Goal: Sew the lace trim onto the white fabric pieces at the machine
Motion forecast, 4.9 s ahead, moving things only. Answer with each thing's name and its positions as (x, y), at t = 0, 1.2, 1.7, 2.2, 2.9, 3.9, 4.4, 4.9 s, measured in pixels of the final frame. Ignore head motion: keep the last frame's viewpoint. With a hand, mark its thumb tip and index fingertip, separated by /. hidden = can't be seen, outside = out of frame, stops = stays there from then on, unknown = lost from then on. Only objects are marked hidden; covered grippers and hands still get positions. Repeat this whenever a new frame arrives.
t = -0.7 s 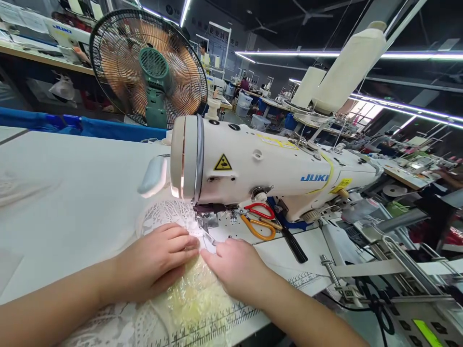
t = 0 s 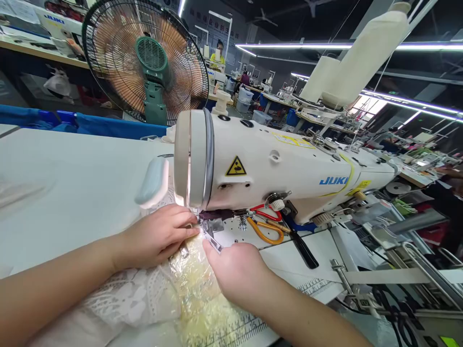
white lace-trimmed fabric piece: (141, 280) (139, 285) (161, 284) (171, 277) (175, 263) (180, 252) (181, 241) (189, 251)
left hand: (185, 234)/(202, 237) (179, 220)/(164, 236) (159, 255)/(185, 239) unknown
right hand: (224, 282)/(204, 242) (134, 345)/(151, 314) (196, 292)/(195, 276) (204, 273)/(201, 257) (219, 283)/(205, 261) (213, 284)/(200, 241) (231, 302)/(208, 272) (243, 310)/(224, 303)

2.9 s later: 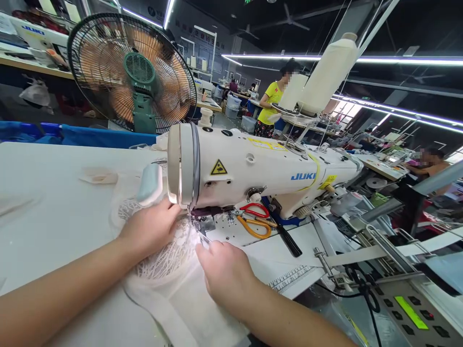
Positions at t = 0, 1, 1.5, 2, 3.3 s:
white lace-trimmed fabric piece: (170, 262) (174, 252) (175, 241) (183, 250) (169, 215)
left hand: (167, 215)/(174, 219) (164, 237)/(163, 223) (168, 219)/(162, 209) unknown
right hand: (212, 276)/(199, 259) (207, 278)/(194, 241) (223, 293)/(201, 268) (235, 298)/(218, 294) (218, 274)/(198, 243)

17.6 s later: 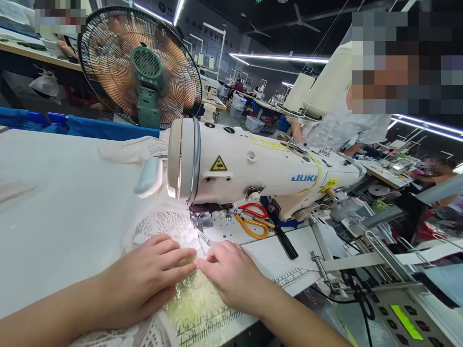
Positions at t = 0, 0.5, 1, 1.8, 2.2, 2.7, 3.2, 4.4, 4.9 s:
white lace-trimmed fabric piece: (148, 275) (159, 253) (168, 235) (140, 275) (136, 266) (131, 256) (130, 254) (155, 275) (159, 273)
right hand: (214, 279)/(202, 274) (316, 220)/(329, 213) (212, 287)/(209, 274) (207, 268)/(198, 260) (204, 263)/(193, 253) (203, 262)/(192, 251) (200, 268)/(194, 256) (184, 287)/(182, 298) (188, 286)/(188, 299)

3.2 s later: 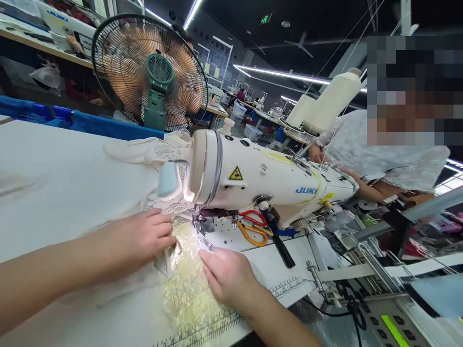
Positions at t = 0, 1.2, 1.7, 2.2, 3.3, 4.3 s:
white lace-trimmed fabric piece: (134, 255) (157, 279) (162, 276) (156, 282) (170, 268) (174, 257)
right hand: (202, 273)/(196, 260) (187, 291)/(184, 303) (190, 290)/(190, 304) (188, 289)/(190, 302) (194, 267)/(190, 266) (204, 272)/(193, 240)

